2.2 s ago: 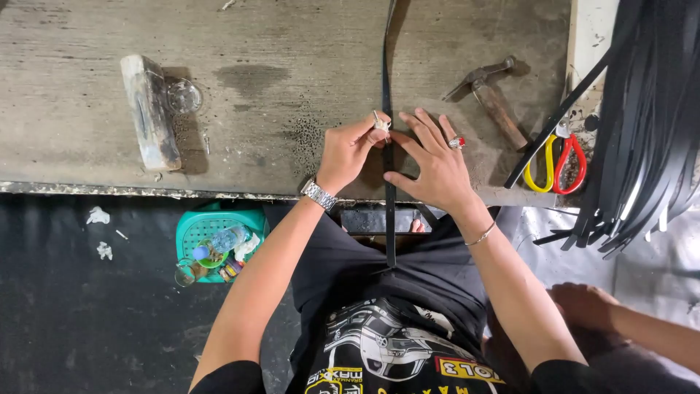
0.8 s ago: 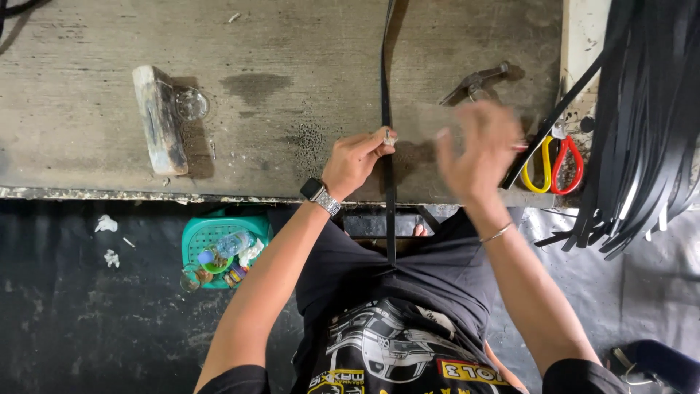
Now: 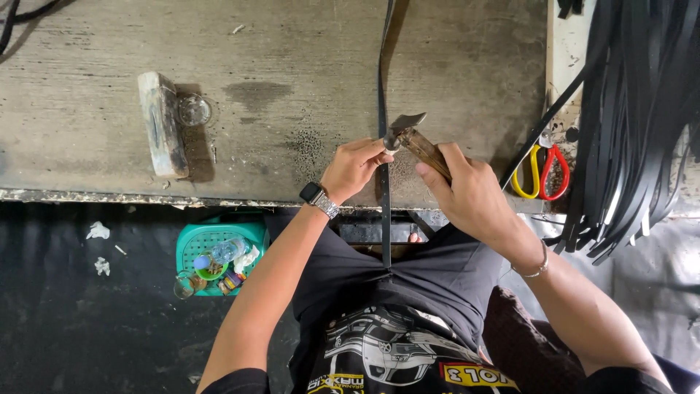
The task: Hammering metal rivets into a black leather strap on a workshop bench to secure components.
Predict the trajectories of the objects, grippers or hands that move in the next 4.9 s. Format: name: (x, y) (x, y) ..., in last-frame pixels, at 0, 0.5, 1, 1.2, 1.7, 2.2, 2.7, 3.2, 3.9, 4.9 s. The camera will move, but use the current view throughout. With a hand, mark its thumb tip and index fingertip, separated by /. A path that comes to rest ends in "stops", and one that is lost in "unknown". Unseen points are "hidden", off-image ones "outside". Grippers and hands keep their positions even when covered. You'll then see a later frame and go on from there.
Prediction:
wooden-handled hammer: (424, 150) (426, 148) (450, 127) (464, 110) (466, 114) (466, 114) (466, 114) (466, 108) (442, 151) (477, 117)
thin metal punch with white wrapping: (388, 151) (389, 150) (389, 148) (389, 147) (362, 128) (379, 140) (380, 141) (387, 149) (389, 155) (365, 135)
left hand: (390, 156)/(395, 144) (390, 156)/(394, 142) (392, 156)/(396, 142) (396, 155)/(395, 144) (361, 126)/(370, 121) (382, 145)/(384, 130) (385, 147)/(387, 131) (390, 155)/(393, 145) (390, 160)/(394, 149) (363, 136)/(371, 127)
right hand: (420, 168)/(437, 162) (423, 166)/(438, 161) (440, 148)/(455, 144) (461, 131)/(474, 114) (375, 180)/(382, 146) (375, 193)/(386, 147) (373, 192)/(386, 149) (465, 121)/(484, 112) (434, 178)/(460, 174) (375, 184)/(380, 146)

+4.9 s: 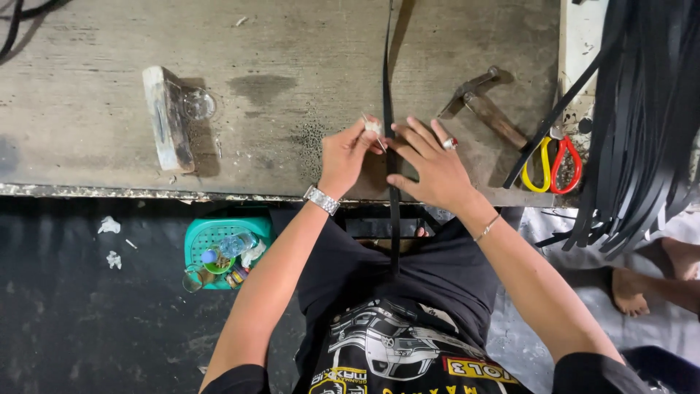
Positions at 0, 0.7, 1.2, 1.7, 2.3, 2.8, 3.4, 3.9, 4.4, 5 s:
wooden-handled hammer: (487, 109) (487, 109) (487, 109) (473, 106) (432, 141) (470, 98) (481, 102) stops
thin metal punch with white wrapping: (373, 129) (387, 137) (391, 141) (395, 145) (394, 149) (394, 147) (365, 123) (384, 131) stops
left hand: (371, 130)/(379, 121) (390, 141)/(391, 122) (397, 146)/(397, 130) (396, 153)/(399, 140) (394, 155)/(398, 139) (398, 152)/(401, 140) (365, 124)/(370, 113) (388, 136)/(390, 120) stops
right hand: (383, 180)/(387, 140) (381, 184)/(393, 141) (390, 171)/(404, 147) (464, 126)/(480, 107) (426, 167)/(440, 141) (465, 127)/(480, 95) (382, 176)/(386, 134) (382, 183)/(391, 138) stops

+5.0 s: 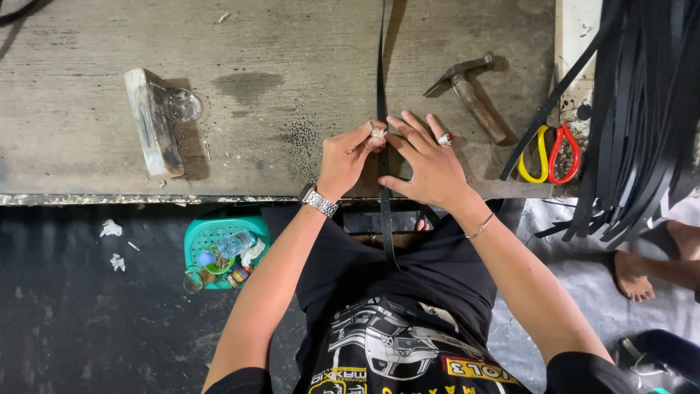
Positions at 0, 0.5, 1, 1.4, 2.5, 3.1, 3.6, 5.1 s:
wooden-handled hammer: (472, 97) (472, 97) (472, 97) (466, 100) (456, 99) (462, 106) stops
thin metal punch with white wrapping: (378, 131) (379, 133) (384, 139) (387, 140) (387, 141) (318, 163) (378, 221) (337, 154)
black leather strap: (382, 103) (382, 103) (382, 103) (382, 103) (382, 103) (382, 103) (375, 116) (380, 98)
left hand: (381, 137)/(382, 122) (381, 139)/(382, 123) (390, 147)/(389, 133) (390, 149)/(388, 134) (389, 146)/(391, 132) (309, 154)/(322, 156) (397, 214)/(394, 220) (339, 157)/(352, 163)
right hand: (376, 181)/(385, 136) (377, 181)/(385, 137) (454, 112)/(475, 83) (461, 113)/(480, 104) (446, 124)/(455, 96) (375, 169)/(387, 127) (380, 161)/(386, 130) (372, 183)/(376, 135)

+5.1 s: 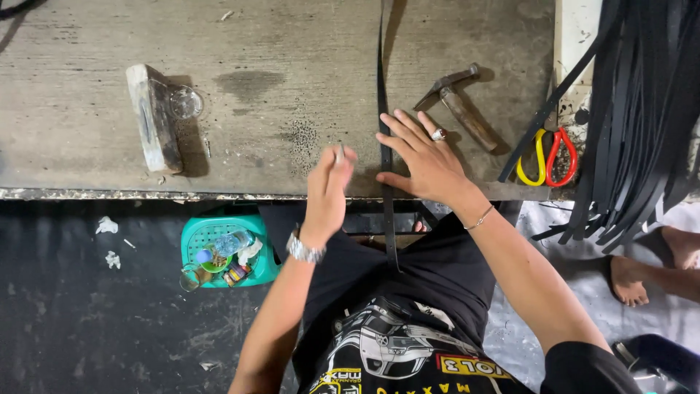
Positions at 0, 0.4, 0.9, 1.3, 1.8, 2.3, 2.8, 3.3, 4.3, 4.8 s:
thin metal punch with white wrapping: (339, 154) (369, 119) (362, 117) (365, 118) (365, 122) (368, 122) stops
left hand: (341, 157)/(354, 164) (367, 117)/(375, 110) (372, 120)/(362, 109) (369, 118)/(369, 106) (372, 122)/(367, 113) (377, 125)/(374, 112) (376, 128)/(371, 112) (378, 125)/(372, 108) (376, 127)/(379, 120) (373, 127)/(377, 124)
right hand: (373, 183)/(377, 136) (375, 170)/(381, 118) (378, 166)/(379, 121) (376, 167)/(379, 122) (376, 167)/(379, 123) (378, 170)/(377, 123) stops

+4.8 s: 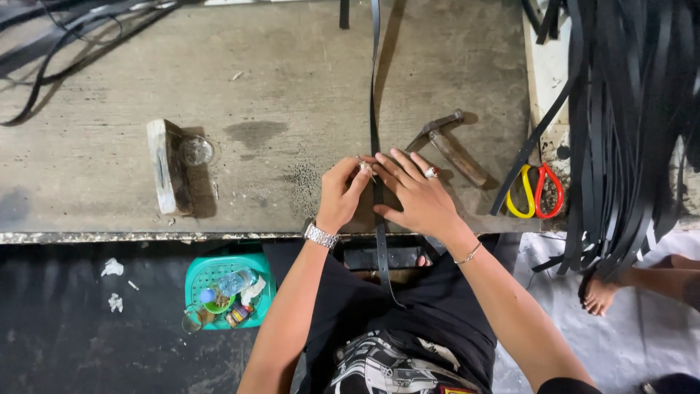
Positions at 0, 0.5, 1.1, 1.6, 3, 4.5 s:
wooden-handled hammer: (451, 150) (451, 150) (451, 150) (451, 150) (417, 177) (442, 145)
thin metal punch with white wrapping: (365, 167) (366, 167) (369, 168) (375, 173) (382, 179) (359, 177)
left hand: (367, 169)/(370, 167) (366, 167)/(373, 160) (373, 172)/(374, 164) (382, 179)/(379, 172) (386, 185)/(384, 180) (359, 183)/(354, 171)
right hand: (370, 211)/(371, 165) (370, 212)/(373, 167) (368, 209)/(374, 167) (369, 209)/(376, 170) (410, 207)/(433, 200) (381, 208)/(388, 194)

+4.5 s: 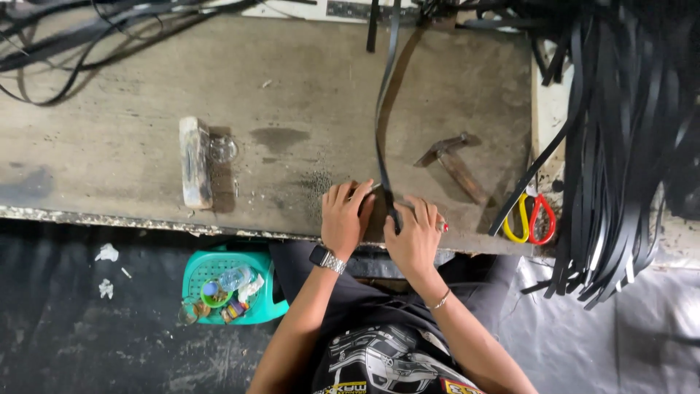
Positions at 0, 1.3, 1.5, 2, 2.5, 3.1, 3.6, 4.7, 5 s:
black leather strap: (381, 153) (329, 147) (315, 154) (271, 143) (170, 20) outside hidden hidden hidden
black leather strap: (549, 149) (549, 149) (549, 149) (549, 149) (549, 149) (549, 149) (549, 149) (564, 152) (557, 133)
left hand: (373, 194)/(370, 183) (334, 149)/(347, 138) (310, 142)/(320, 129) (251, 134)/(257, 127) (102, 22)/(114, 20) outside (392, 130)/(401, 122) (520, 248)/(527, 252) (487, 237)/(497, 241)
right hand: (390, 219)/(397, 207) (423, 220)/(429, 208) (434, 213)/(439, 199) (451, 140)/(438, 134) (353, 14)/(338, 7) outside (407, 146)/(402, 140) (526, 181)/(545, 183) (515, 169)/(532, 170)

